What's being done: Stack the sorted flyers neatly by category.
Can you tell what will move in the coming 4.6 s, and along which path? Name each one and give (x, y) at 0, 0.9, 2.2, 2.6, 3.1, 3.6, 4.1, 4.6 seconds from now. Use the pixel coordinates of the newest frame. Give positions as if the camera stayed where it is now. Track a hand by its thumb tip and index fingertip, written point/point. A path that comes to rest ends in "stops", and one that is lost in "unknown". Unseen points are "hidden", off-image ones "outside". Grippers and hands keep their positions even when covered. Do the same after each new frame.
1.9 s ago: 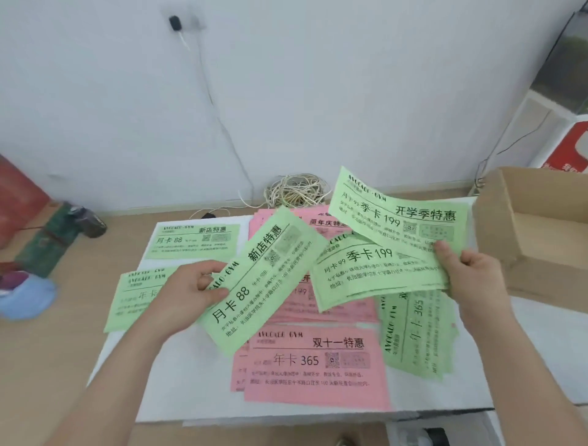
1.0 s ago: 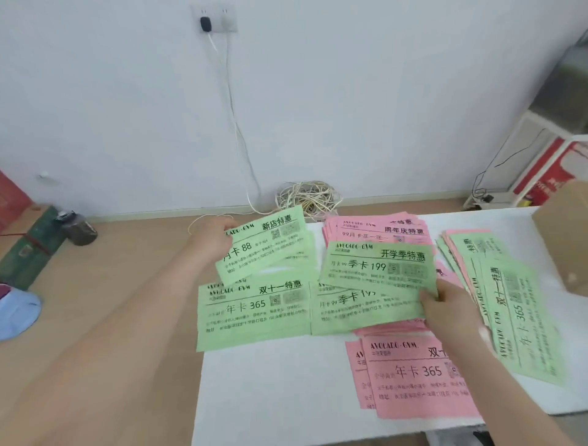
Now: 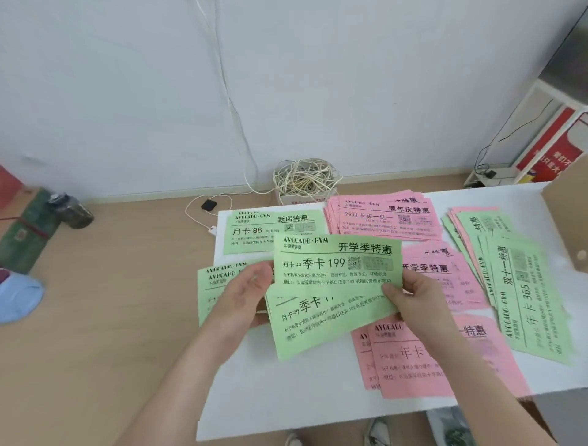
bunch of green 199 season-card flyers: (335, 290) (293, 346) (291, 374) (281, 366) (269, 353) stops
left hand: (273, 263)/(285, 263) (250, 342)/(254, 328) (313, 422)/(296, 343) (296, 408)/(294, 345) (307, 387)/(301, 334) (441, 334)/(436, 285) (534, 315)/(519, 270) (527, 304)/(516, 269)
right hand: (386, 287)/(377, 274) (354, 313)/(350, 286) (360, 324)/(366, 283) (366, 346)/(371, 288) (397, 351)/(408, 287) (484, 299)/(500, 264) (544, 303)/(551, 268) (515, 271)/(515, 222)

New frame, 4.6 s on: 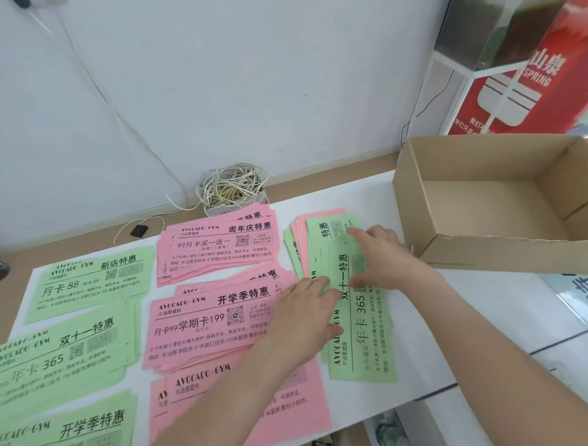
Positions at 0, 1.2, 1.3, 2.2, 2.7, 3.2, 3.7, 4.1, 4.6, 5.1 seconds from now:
bunch of green 365 annual-card flyers: (358, 311) (314, 298) (313, 297) (322, 296) (324, 298) (324, 297) (318, 297) (314, 275) (228, 306) (97, 344)
left hand: (344, 322)/(340, 282) (278, 303)/(268, 264) (287, 311)/(272, 262) (305, 330)/(291, 294) (317, 317)/(304, 273) (295, 318)/(303, 305) (310, 311)/(308, 265) (272, 273)/(267, 250) (163, 344)/(159, 322) outside
right hand: (347, 281)/(350, 225) (368, 292)/(376, 296) (365, 292)/(378, 296) (368, 308)/(357, 308) (370, 282)/(360, 266) (369, 284)/(363, 259) (365, 270)/(352, 275) (372, 263)/(367, 255) (267, 305)/(252, 257) (152, 326)/(144, 284)

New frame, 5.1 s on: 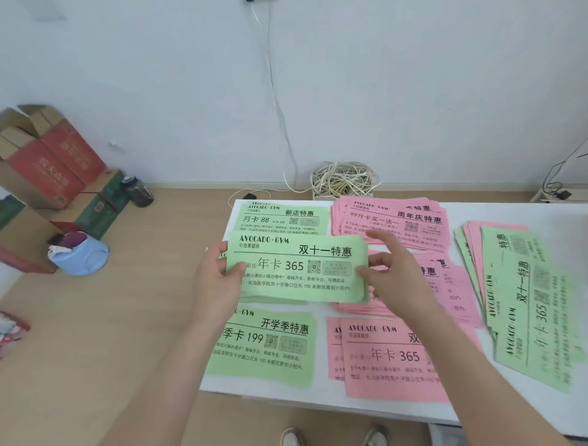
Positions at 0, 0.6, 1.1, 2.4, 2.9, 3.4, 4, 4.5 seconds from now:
bunch of green 365 annual-card flyers: (297, 268) (269, 272) (254, 265) stops
bunch of green 365 annual-card flyers: (536, 317) (536, 317) (536, 317) (546, 289) (533, 261) (538, 319) (540, 336) (569, 329)
green 199 season-card flyer: hidden hidden hidden hidden (546, 304) (546, 304) (529, 247) (545, 258)
left hand: (242, 261)/(237, 242) (255, 297)/(257, 270) (306, 304)/(310, 271) (515, 292)/(524, 262) (519, 253)/(513, 242) (496, 331)/(555, 324) (511, 272)/(518, 226) (527, 279)/(533, 253)
right hand: (360, 267)/(363, 232) (291, 287)/(289, 269) (412, 315)/(457, 262) (585, 319)/(579, 306) (579, 329)/(578, 302) (583, 313)/outside outside outside

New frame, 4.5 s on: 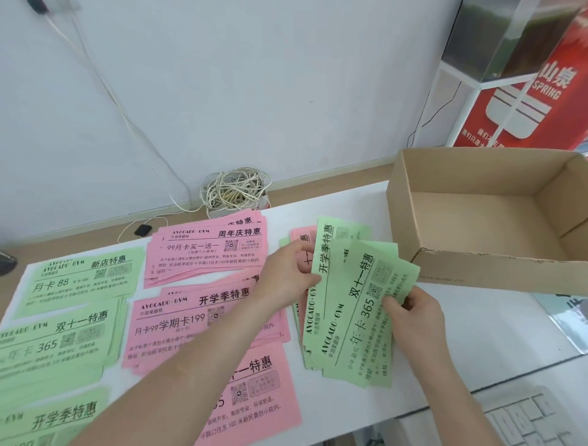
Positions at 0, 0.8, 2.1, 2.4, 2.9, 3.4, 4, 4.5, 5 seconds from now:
bunch of green 365 annual-card flyers: (367, 313) (170, 307) (127, 280) (97, 291) (24, 338) (62, 352) (48, 352) (42, 356) (42, 356)
green 199 season-card flyer: (331, 253) outside outside outside outside stops
left hand: (321, 277)/(320, 251) (8, 277)/(65, 256) outside outside outside outside (45, 358)/(61, 334) (293, 331)/(300, 299) (309, 317)/(310, 317)
right hand: (387, 301)/(377, 296) (174, 293)/(142, 298) (112, 277)/(147, 212) (70, 303)/(132, 252) outside/(12, 341) (78, 354)/(79, 322) (217, 333)/(243, 276) (304, 347)/(322, 301) (353, 314)/(362, 297)

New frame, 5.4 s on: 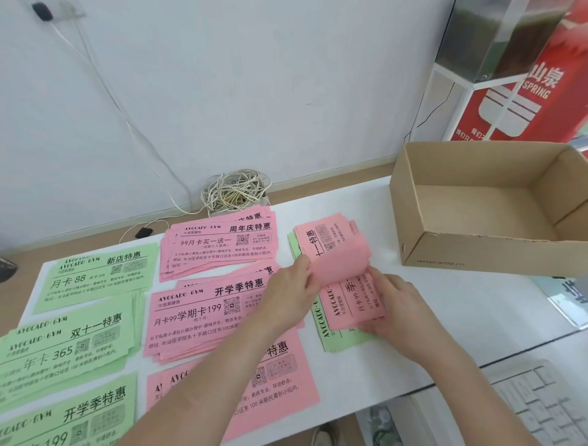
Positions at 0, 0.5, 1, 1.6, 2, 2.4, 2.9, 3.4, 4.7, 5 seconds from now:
bunch of pink 365 annual-card flyers: (334, 250) (335, 255) (331, 244) (327, 302) (328, 293) (319, 282) (308, 290) (255, 351) (148, 302) (207, 366)
bunch of pink 199 season-card flyers: (352, 302) hidden hidden hidden hidden hidden hidden (309, 275) (258, 349) (318, 254)
left hand: (313, 272)/(306, 277) (322, 279)/(313, 286) (288, 259)/(301, 253) (285, 292)/(279, 270) (283, 296)/(286, 273) (261, 281)/(267, 272) (243, 277)/(254, 271) (244, 286)/(253, 282) (89, 351)/(94, 338) (137, 366)/(139, 354)
right hand: (359, 324)/(364, 260) (370, 298)/(369, 275) (388, 252)/(380, 252) (368, 279)/(374, 280) (372, 267)/(368, 253) (374, 250)/(359, 251) (345, 269)/(336, 244) (342, 261)/(336, 263) (307, 322)/(307, 336) (364, 272)/(362, 292)

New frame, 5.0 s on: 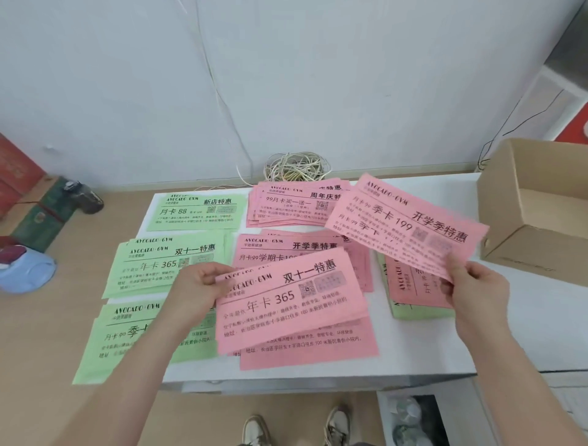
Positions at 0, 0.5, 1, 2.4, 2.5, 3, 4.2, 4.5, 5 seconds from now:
bunch of pink 365 annual-card flyers: (289, 299) (300, 331) (286, 351) (309, 333) (300, 330) stops
bunch of pink 199 season-card flyers: (404, 226) (371, 227) (383, 222) (346, 256) (343, 258) (329, 249) (293, 256) (301, 258) (298, 258)
left hand: (233, 284)/(237, 274) (251, 302)/(257, 298) (226, 317)/(235, 311) (304, 375)/(298, 302) (305, 303)/(285, 261) (277, 241)/(270, 236) (245, 245)/(249, 218) (252, 261)/(263, 230) (422, 299)/(411, 250)
right hand: (449, 251)/(444, 268) (417, 246)/(412, 264) (421, 247)/(415, 256) (397, 256)/(395, 265) (392, 259)/(394, 269) (378, 242)/(392, 262) (345, 251)/(345, 255) (404, 264)/(439, 249) (451, 265)/(456, 250)

